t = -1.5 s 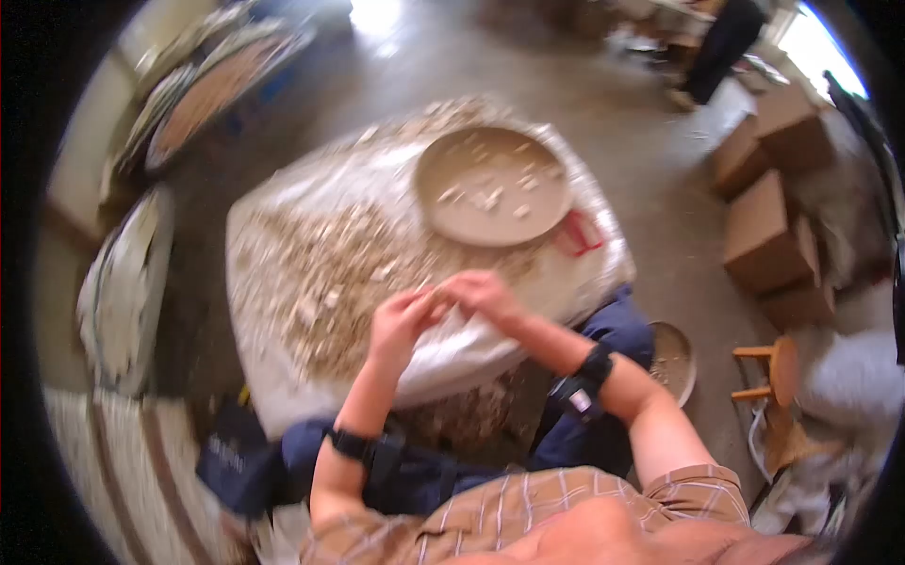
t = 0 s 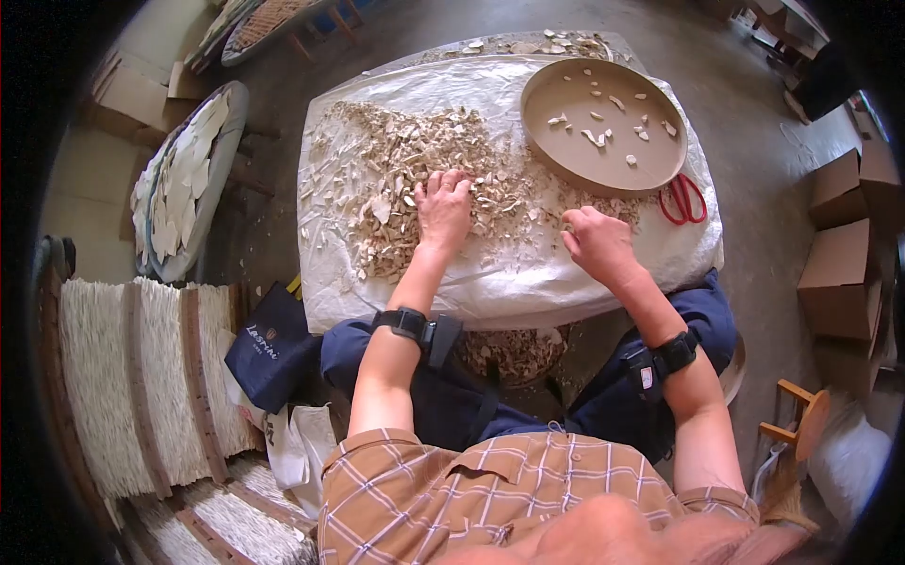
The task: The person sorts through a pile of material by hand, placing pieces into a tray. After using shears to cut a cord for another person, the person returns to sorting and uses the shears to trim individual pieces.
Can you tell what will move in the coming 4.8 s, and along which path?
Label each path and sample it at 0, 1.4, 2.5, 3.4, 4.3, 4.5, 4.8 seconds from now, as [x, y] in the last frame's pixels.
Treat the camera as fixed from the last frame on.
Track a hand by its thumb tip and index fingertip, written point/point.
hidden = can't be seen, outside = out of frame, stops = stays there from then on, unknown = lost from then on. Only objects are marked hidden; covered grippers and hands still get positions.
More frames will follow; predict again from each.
pale dried root slice: hidden hidden [476, 196] [534, 220] [537, 220] [536, 214] [526, 205]
left hand: [463, 197]/[467, 183] [523, 221]/[530, 222] [476, 202]/[469, 195] [532, 226]/[533, 221] [530, 220]/[537, 224] [527, 214]/[537, 212] [517, 206]/[526, 200]
right hand: [567, 234]/[573, 226] [587, 187]/[571, 202] [554, 212]/[544, 215] [547, 213]/[543, 218] [549, 223]/[542, 227] [559, 216]/[550, 215] [573, 202]/[572, 197]

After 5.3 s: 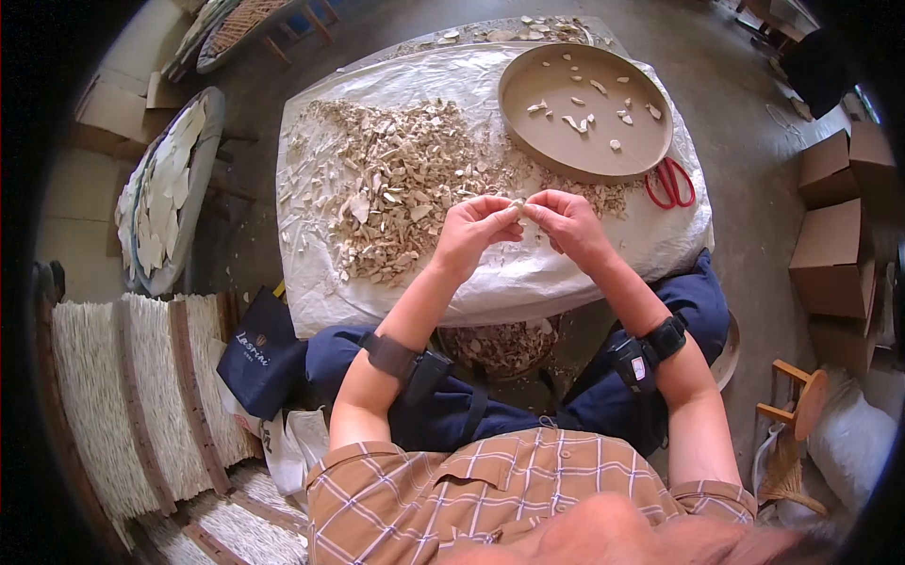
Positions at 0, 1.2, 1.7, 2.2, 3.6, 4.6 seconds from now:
small pale root chip: hidden hidden hidden hidden [488, 186] [520, 210]
left hand: [511, 209]/[517, 206] [514, 212]/[522, 208] [505, 205]/[514, 201] [513, 211]/[520, 203] [486, 195]/[485, 186] [513, 210]/[517, 208]
right hand: [529, 206]/[526, 213] [533, 205]/[529, 212] [554, 189]/[550, 193] [537, 199]/[530, 205] [540, 200]/[531, 207] [528, 210]/[528, 219]

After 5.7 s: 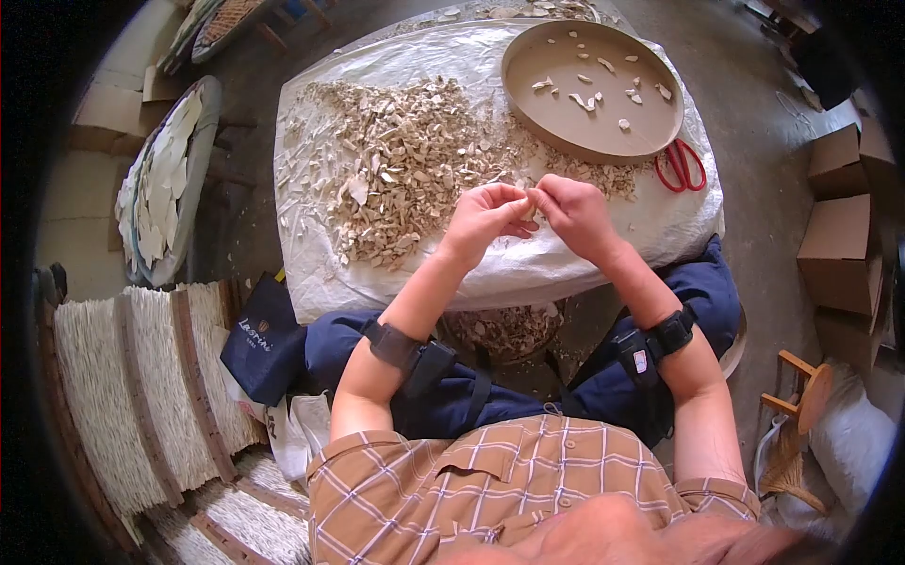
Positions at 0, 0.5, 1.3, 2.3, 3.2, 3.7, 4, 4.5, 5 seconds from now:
small pale root chip: hidden hidden hidden hidden hidden hidden [507, 174] [527, 185] [533, 184]
left hand: [525, 197]/[531, 196] [506, 181]/[511, 178] [531, 194]/[530, 191] [470, 181]/[471, 175] [465, 196]/[464, 183] [469, 176]/[465, 172] [497, 174]/[497, 172] [514, 185]/[521, 175] [523, 188]/[529, 183]
right hand: [533, 192]/[547, 200] [546, 177]/[546, 194] [540, 201]/[539, 209] [585, 160]/[572, 158] [565, 165]/[567, 174] [561, 178]/[553, 179] [545, 188]/[539, 183] [539, 186]/[532, 193] [542, 183]/[539, 188]

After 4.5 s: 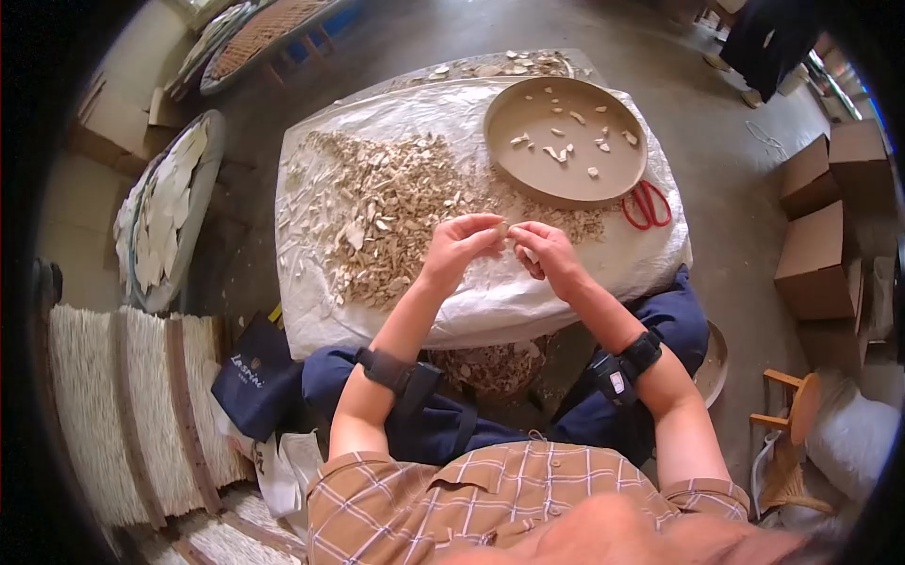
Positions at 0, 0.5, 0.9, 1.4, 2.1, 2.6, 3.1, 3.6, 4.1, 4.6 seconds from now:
left hand: [493, 229]/[500, 221] [501, 231]/[507, 228] [505, 238]/[507, 233] [507, 235]/[512, 227] [497, 236]/[497, 229] [462, 217]/[464, 213] [394, 227]/[395, 221] [405, 223]/[410, 218] [411, 208]/[411, 202] [427, 204]/[427, 205]
right hand: [516, 230]/[509, 237] [518, 227]/[516, 232] [538, 218]/[534, 230] [520, 232]/[522, 241] [513, 230]/[509, 235] [547, 217]/[538, 220] [545, 215]/[536, 216] [536, 221]/[528, 223] [529, 229]/[521, 229] [526, 233]/[520, 234]

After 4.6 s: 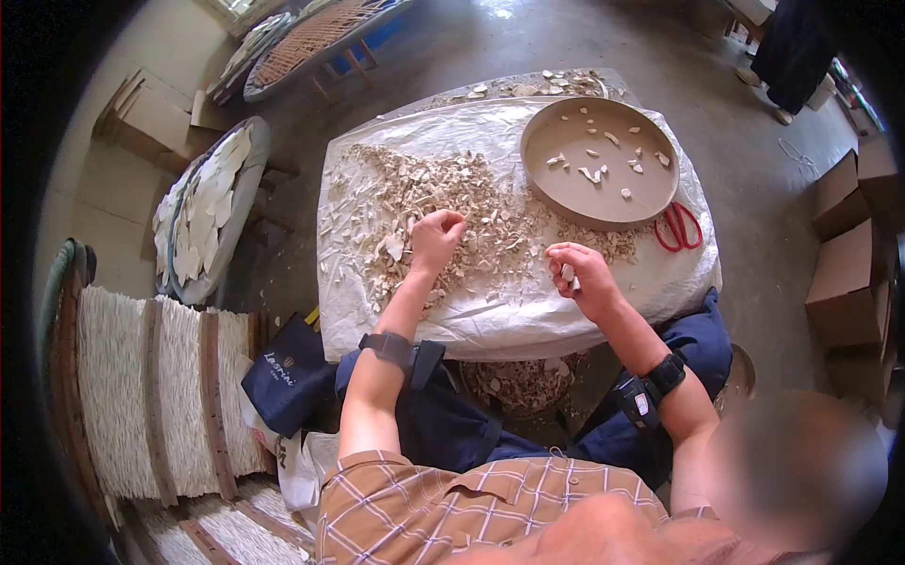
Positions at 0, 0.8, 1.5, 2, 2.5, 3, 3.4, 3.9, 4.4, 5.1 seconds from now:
small pale root chip: [465, 219] [533, 261] hidden hidden hidden hidden hidden hidden hidden hidden
broad beige root slice: hidden hidden hidden hidden [472, 229] [525, 246] [527, 258] [530, 269] [502, 242] [523, 254]
left hand: [463, 222]/[463, 222] [525, 257]/[528, 253] [406, 241]/[403, 234] [408, 225]/[408, 222] [465, 227]/[470, 229] [509, 242]/[516, 242] [523, 256]/[523, 260] [527, 274]/[522, 274] [491, 231]/[499, 234] [519, 254]/[525, 252]
right hand: [555, 253]/[550, 254] [538, 261]/[537, 267] [584, 240]/[578, 245] [577, 233]/[565, 236] [642, 178]/[605, 193] [538, 249]/[533, 251] [531, 262]/[529, 265] [534, 277]/[542, 274] [532, 258]/[533, 265] [528, 256]/[532, 259]

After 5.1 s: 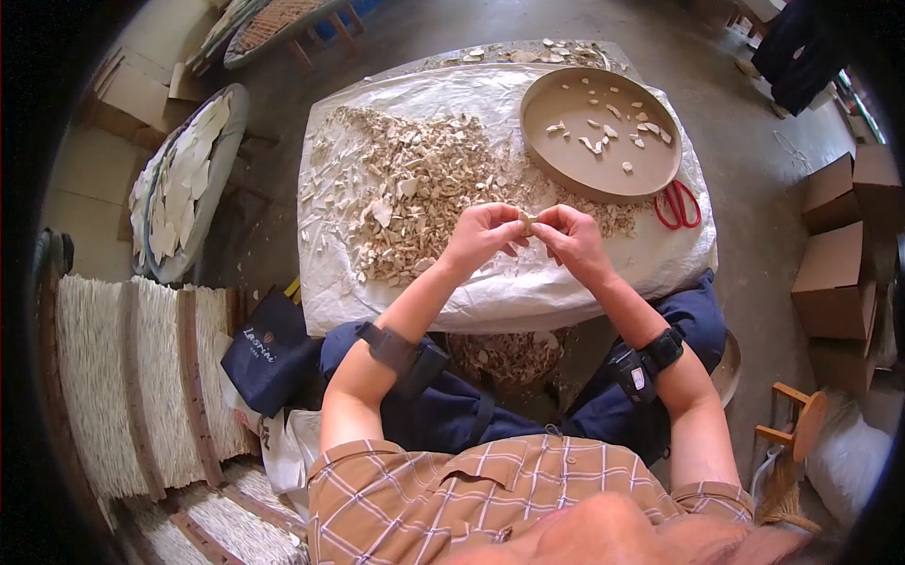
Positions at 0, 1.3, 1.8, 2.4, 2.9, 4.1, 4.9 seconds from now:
right hand: [534, 224]/[536, 228] [530, 231]/[533, 235] [542, 224]/[544, 228] [537, 218]/[535, 223] [532, 223]/[532, 227] [536, 226]/[539, 228] [545, 207]/[539, 199]

